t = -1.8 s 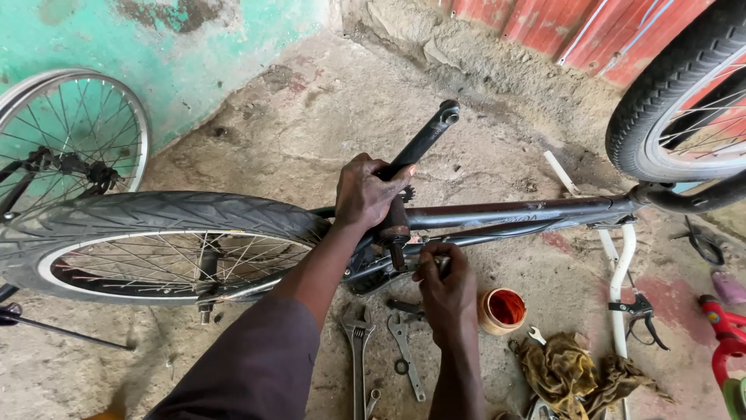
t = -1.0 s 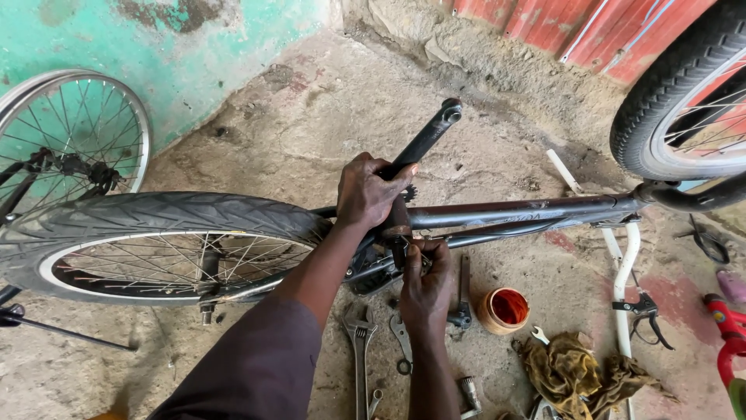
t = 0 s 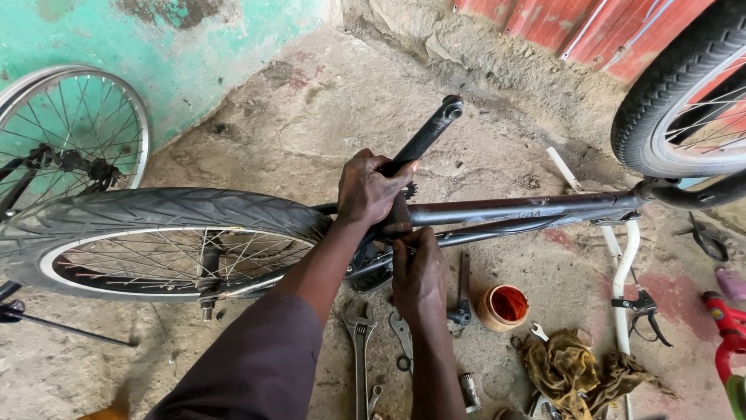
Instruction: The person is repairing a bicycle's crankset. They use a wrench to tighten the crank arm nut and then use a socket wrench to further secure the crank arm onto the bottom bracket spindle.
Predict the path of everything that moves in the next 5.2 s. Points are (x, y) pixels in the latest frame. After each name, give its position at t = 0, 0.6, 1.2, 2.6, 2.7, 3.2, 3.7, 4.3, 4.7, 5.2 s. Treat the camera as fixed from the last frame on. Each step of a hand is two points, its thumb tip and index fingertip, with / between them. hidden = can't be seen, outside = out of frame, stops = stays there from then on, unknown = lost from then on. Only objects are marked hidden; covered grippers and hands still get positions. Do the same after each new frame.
metal spindle nut: (410, 251) (439, 266) (429, 264) stops
right hand: (396, 245)/(401, 246) (429, 251)/(422, 257) (423, 248)/(414, 254) (419, 244)/(410, 247) (420, 244)/(413, 245) (421, 245)/(413, 242) (422, 245)/(416, 239) (420, 245)/(412, 239) (420, 245)/(411, 240) (428, 249)/(421, 243)

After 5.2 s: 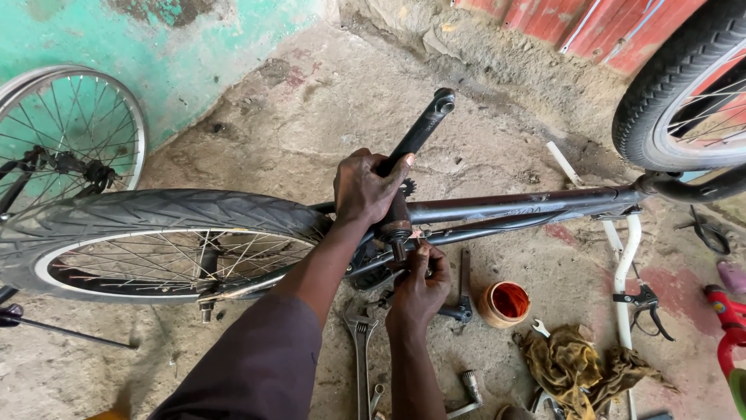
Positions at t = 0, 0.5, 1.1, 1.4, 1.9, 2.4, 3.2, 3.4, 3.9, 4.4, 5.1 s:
metal spindle nut: (429, 267) (407, 266) (403, 253) (401, 258) (403, 250) (406, 258) (402, 258) (404, 251) (402, 248) stops
right hand: (427, 251)/(420, 244) (383, 247)/(408, 245) (393, 241)/(400, 252) (386, 241)/(406, 247) (393, 237)/(397, 252) (385, 250)/(408, 242) (383, 245)/(401, 251) (407, 244)/(394, 260) (395, 242)/(388, 259) (395, 241)/(395, 254) (391, 243)/(389, 258)

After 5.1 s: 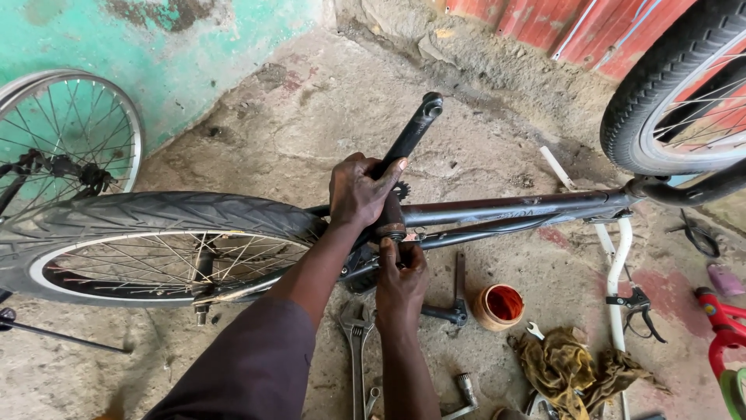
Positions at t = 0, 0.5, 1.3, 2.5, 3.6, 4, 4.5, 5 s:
black crank arm with sprocket: (408, 139) (411, 136) (410, 135) (342, 159) (339, 167) stops
large adjustable wrench: (357, 369) (357, 369) (357, 369) (372, 335) (338, 320) (323, 316) (324, 317) (318, 301)
left hand: (405, 163)/(390, 170) (409, 162)/(389, 173) (406, 163)/(391, 168) (330, 125)/(319, 124) (315, 141)/(294, 158) stops
right hand: (387, 240)/(385, 255) (418, 285)/(418, 305) (349, 370)/(362, 373) (378, 324)/(351, 342) (367, 291)/(323, 312) (362, 285)/(310, 302) (360, 284)/(312, 304) (360, 277)/(309, 296)

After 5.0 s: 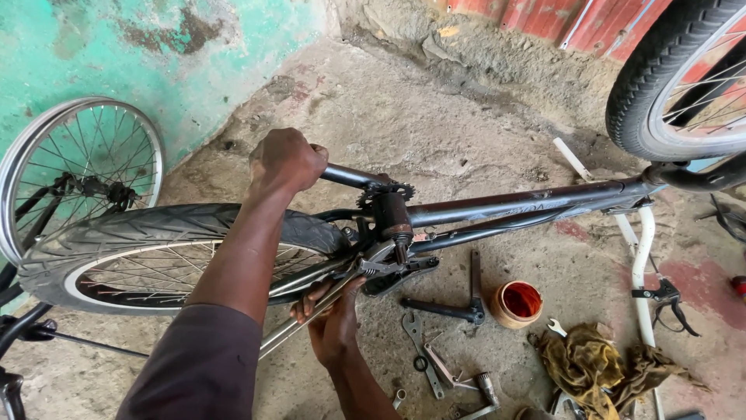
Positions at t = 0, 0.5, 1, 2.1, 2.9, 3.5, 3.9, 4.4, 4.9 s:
large adjustable wrench: (319, 308) (338, 305) (382, 300) (369, 308) (369, 316) (370, 319) (369, 321) (372, 328) (370, 329)
right hand: (369, 283)/(319, 303) (375, 284)/(332, 306) (391, 280)/(369, 310) (389, 279)/(361, 296) (385, 290)/(364, 307) (383, 292)/(365, 312) (387, 293)/(368, 309) (384, 293)/(369, 324) (388, 295)/(367, 320)

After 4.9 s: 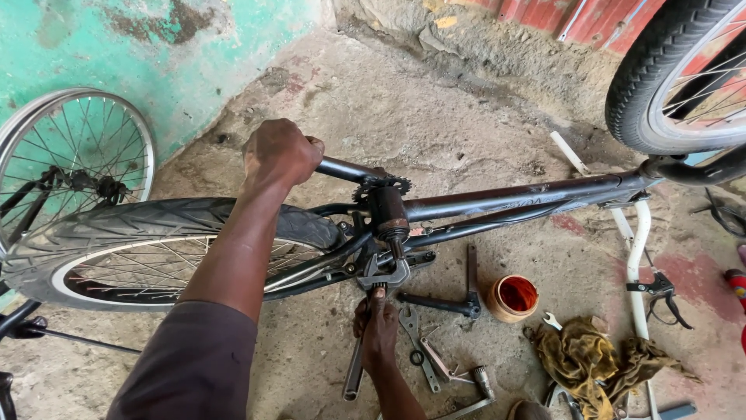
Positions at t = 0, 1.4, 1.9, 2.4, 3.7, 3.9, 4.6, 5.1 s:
large adjustable wrench: (366, 325) (364, 300) (372, 293) (407, 283) (371, 291) (370, 292) (371, 290) (374, 286)
left hand: (313, 146)/(295, 158) (312, 148)/(297, 160) (303, 149)/(296, 162) stops
right hand: (383, 291)/(363, 316) (386, 270)/(358, 292) (385, 265)/(363, 295) (390, 265)/(391, 291) (389, 269)/(361, 289) (390, 270)/(361, 288) (392, 266)/(367, 289) (397, 267)/(370, 288)

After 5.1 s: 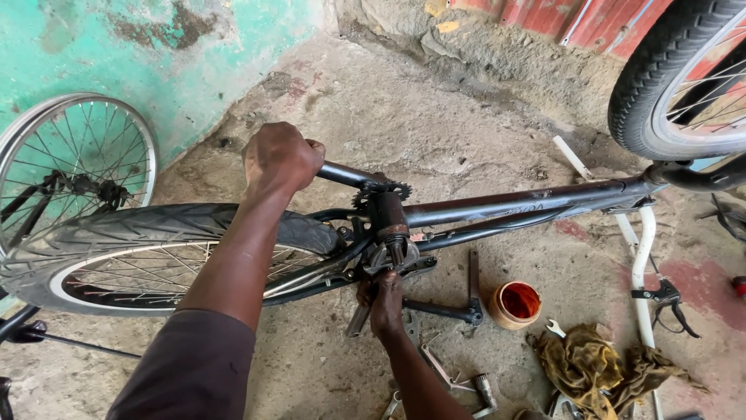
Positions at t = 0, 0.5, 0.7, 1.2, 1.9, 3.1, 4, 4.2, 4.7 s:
large adjustable wrench: (373, 289) (374, 290) (371, 290) (373, 289) (368, 293) (423, 265) (373, 296) (383, 289) (389, 283)
right hand: (396, 270)/(370, 292) (397, 267)/(371, 291) (395, 271)/(370, 292) (399, 268)/(368, 291) (399, 268)/(363, 295) (413, 260)/(423, 280) (398, 274)/(367, 299) (400, 271)/(374, 294) (396, 259)/(378, 292)

